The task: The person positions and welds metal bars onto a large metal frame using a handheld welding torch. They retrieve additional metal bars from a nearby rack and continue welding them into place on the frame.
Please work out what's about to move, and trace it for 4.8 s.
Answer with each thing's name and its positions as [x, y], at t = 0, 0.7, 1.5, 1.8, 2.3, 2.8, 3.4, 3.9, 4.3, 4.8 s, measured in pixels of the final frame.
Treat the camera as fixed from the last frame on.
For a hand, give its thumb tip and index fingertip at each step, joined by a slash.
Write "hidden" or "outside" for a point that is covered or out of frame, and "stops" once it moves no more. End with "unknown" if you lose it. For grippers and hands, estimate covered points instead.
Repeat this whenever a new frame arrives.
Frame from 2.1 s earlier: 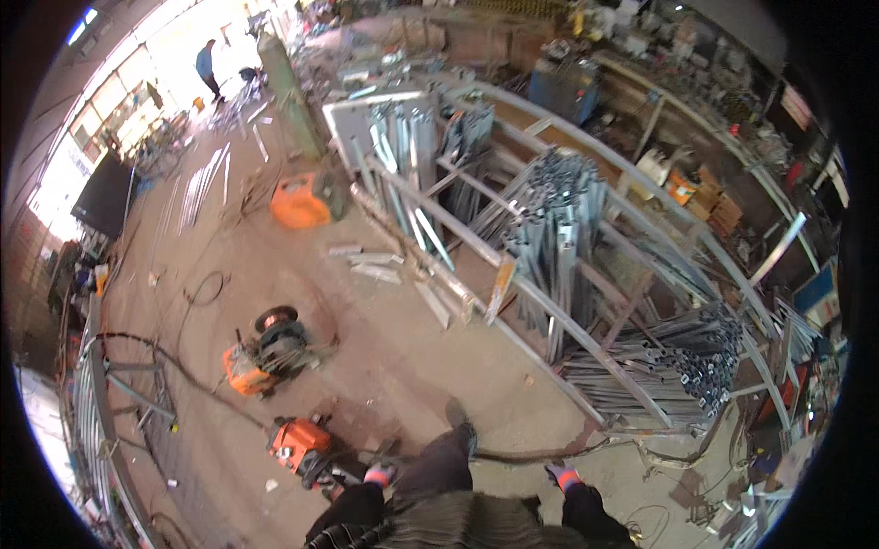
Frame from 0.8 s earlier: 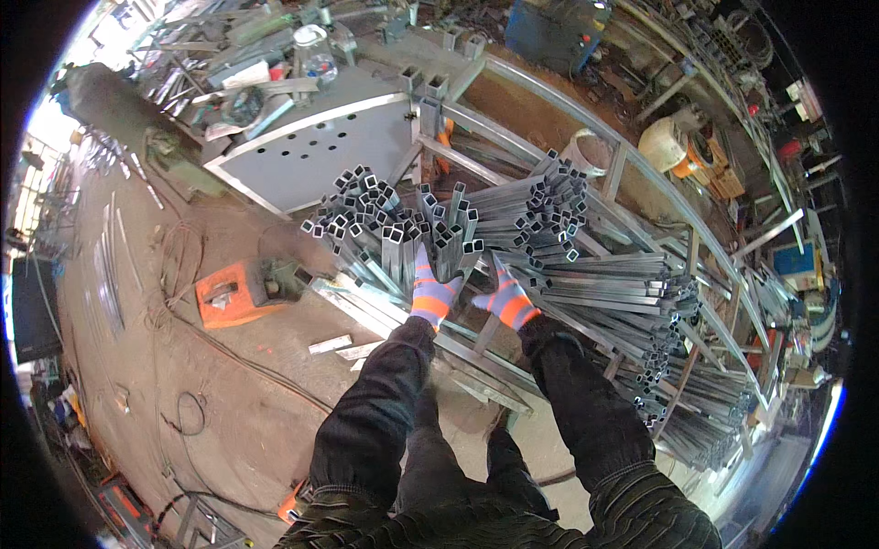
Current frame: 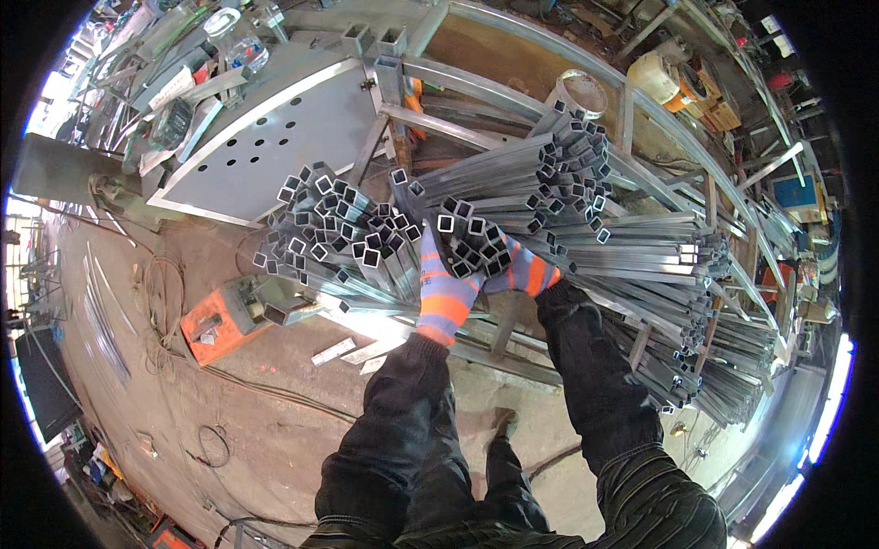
bundle of square metal tubes: [471, 240] [485, 278] hidden hidden outside [539, 545] [560, 502] [560, 533] outside outside
left hand: [485, 270]/[435, 218] [481, 307]/[472, 240] unknown
right hand: [484, 284]/[473, 231] [477, 326]/[482, 271] [667, 482]/[679, 456] [604, 540]/[587, 546] [540, 526]/[527, 525] [566, 511]/[543, 503] [541, 485]/[544, 487] [542, 518]/[539, 513] outside outside

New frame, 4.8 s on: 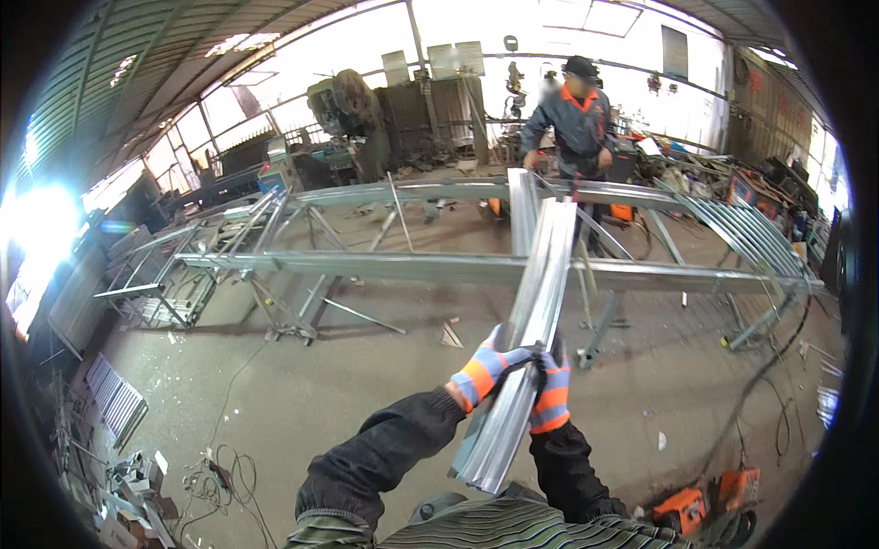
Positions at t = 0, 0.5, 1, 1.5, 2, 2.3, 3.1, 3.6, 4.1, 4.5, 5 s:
bundle of square metal tubes: [525, 336] [398, 249] [388, 212] [401, 222] [404, 234] [406, 236] [405, 238] [405, 239] [407, 197] stops
left hand: [530, 352]/[517, 329] [392, 249]/[392, 245] [369, 219]/[375, 223] [390, 243]/[393, 242] [393, 251]/[396, 248] [390, 253]/[393, 255] [388, 269]/[396, 274] [376, 266]/[386, 274] [401, 218]/[408, 217] [560, 271]/[571, 276] [658, 291]/[663, 291]
right hand: [540, 351]/[549, 330] [403, 249]/[409, 241] [379, 220]/[396, 221] [398, 237]/[409, 234] [404, 256]/[417, 256] [410, 266]/[415, 267] [400, 265]/[403, 268] [420, 269]/[425, 273] [443, 313]/[454, 315] [546, 376]/[561, 377] [652, 414]/[654, 414]

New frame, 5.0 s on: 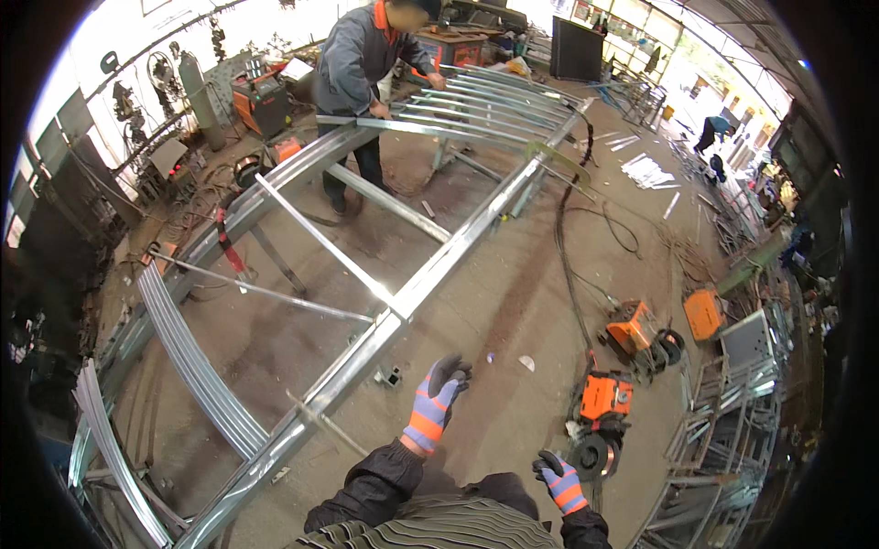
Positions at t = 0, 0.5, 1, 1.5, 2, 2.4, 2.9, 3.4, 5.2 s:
handheld welding torch: hidden hidden hidden [560, 95] [560, 95] [560, 95] [553, 102] [563, 104] [568, 139]
single square metal bar: [327, 242] [313, 240] [308, 242] [304, 223] [299, 239] [288, 224] [353, 163] [336, 183] [336, 220]
left hand: [452, 376]/[455, 355] [362, 308]/[332, 314] [355, 311]/[329, 313] [412, 285]/[388, 274] [387, 297]/[373, 298] [389, 297]/[376, 301] [457, 239]/[444, 236] [446, 251]/[438, 252] [530, 151]/[528, 162]
right hand: [541, 465]/[539, 452] [566, 328]/[559, 319] [544, 274]/[541, 266] [523, 232]/[520, 223] [577, 190]/[577, 184] [582, 157]/[584, 151] [563, 117]/[568, 110] [572, 120]/[574, 115] [576, 202]/[563, 185]

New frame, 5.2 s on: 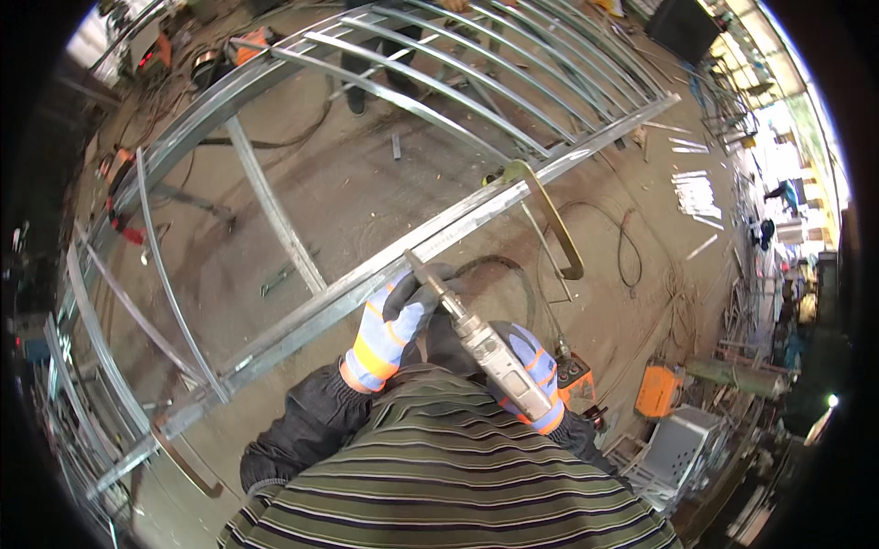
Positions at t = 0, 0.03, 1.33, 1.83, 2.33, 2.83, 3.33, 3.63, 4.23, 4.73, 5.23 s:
handheld welding torch: [492, 354] [496, 353] [445, 357] [477, 317] [577, 232] [578, 226] [597, 225] [608, 211] [610, 207] stops
left hand: [420, 297]/[439, 273] [428, 299]/[442, 270] [362, 297]/[383, 279] [393, 249]/[403, 241] [526, 209]/[523, 175] [531, 198]/[528, 175] [562, 182]/[550, 166] [574, 169]/[563, 156] [579, 165]/[565, 157] [579, 164]/[559, 147] [578, 165]/[557, 147]
right hand: [487, 373]/[487, 336] [489, 371]/[487, 334] [481, 355]/[465, 319] [500, 349]/[489, 292] [594, 275]/[534, 231] [595, 271]/[537, 232] [626, 262]/[561, 212] [638, 249]/[561, 192] stops

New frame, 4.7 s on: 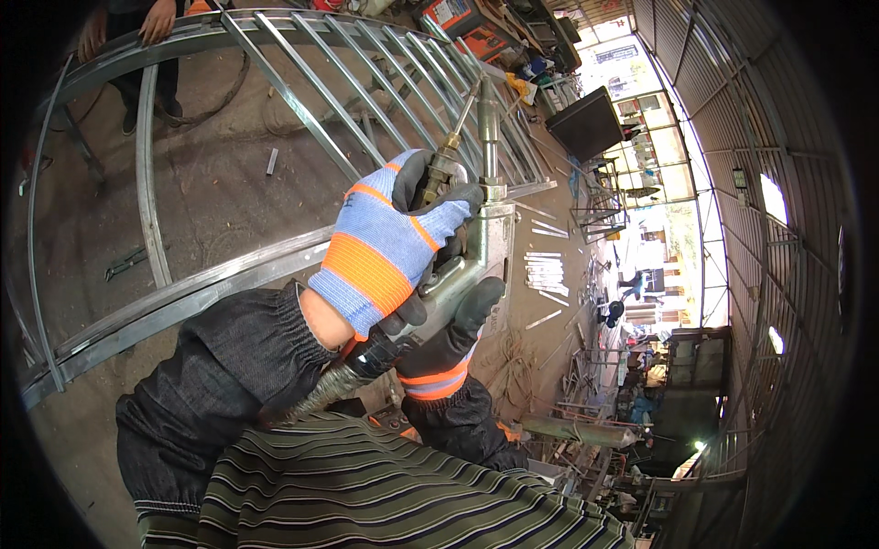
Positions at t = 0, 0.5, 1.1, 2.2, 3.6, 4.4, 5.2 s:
handheld welding torch: [489, 240] [490, 238] [488, 240] [238, 394] [244, 380] [251, 338] [414, 275]
left hand: [468, 201]/[451, 185] [467, 201]/[450, 184] [466, 207]/[453, 186] [242, 385]/[226, 308] [260, 393]/[225, 298] [261, 361]/[244, 284] [227, 234]/[231, 218]
right hand: [507, 286]/[442, 222] [501, 285]/[437, 227] [497, 291]/[431, 236] [285, 406]/[255, 387] [287, 397]/[257, 375] [280, 363]/[264, 331] [377, 303]/[398, 265]

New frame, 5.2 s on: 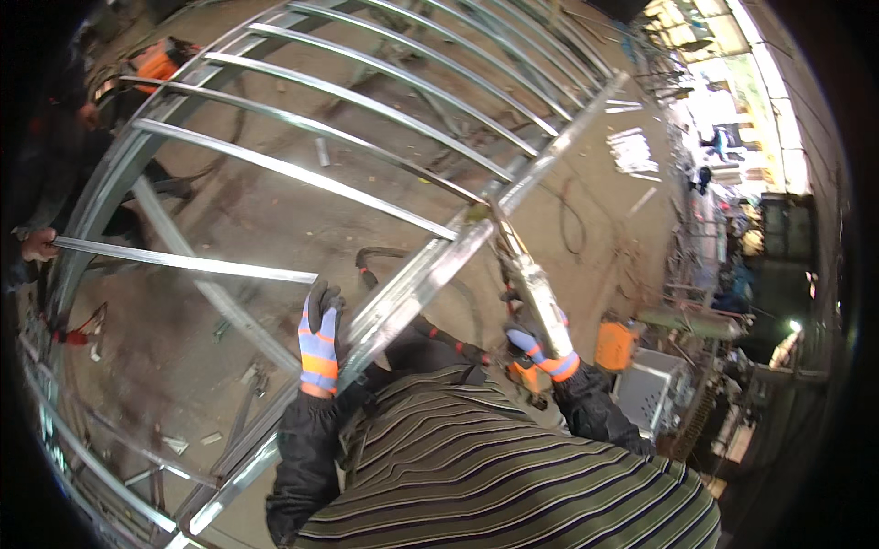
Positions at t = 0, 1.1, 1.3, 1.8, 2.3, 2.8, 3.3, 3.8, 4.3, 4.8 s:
handheld welding torch: [538, 295] [524, 91] [563, 108] [609, 336] [331, 458] [216, 492] outside [405, 399] [456, 367] [457, 358]
single square metal bar: [295, 172] [295, 172] [295, 172] [295, 172] [295, 172] [295, 172] [338, 212] [350, 226] [358, 228] [358, 228]
single square metal bar: [185, 262] [283, 227] stops
left hand: [330, 305]/[323, 281] [382, 250]/[373, 238] [482, 247]/[458, 215] [508, 395]/[514, 351] [420, 424]/[387, 385] [288, 462]/[241, 447] [265, 497]/[239, 488] [425, 414]/[409, 394] [449, 381]/[439, 366] [452, 367]/[441, 355]
right hand: [510, 335]/[520, 285] [557, 124]/[521, 91] [570, 144]/[554, 99] [586, 357]/[607, 322] [396, 447]/[395, 420] [435, 202]/[417, 179] [427, 232]/[409, 221] [424, 235]/[412, 233] stops

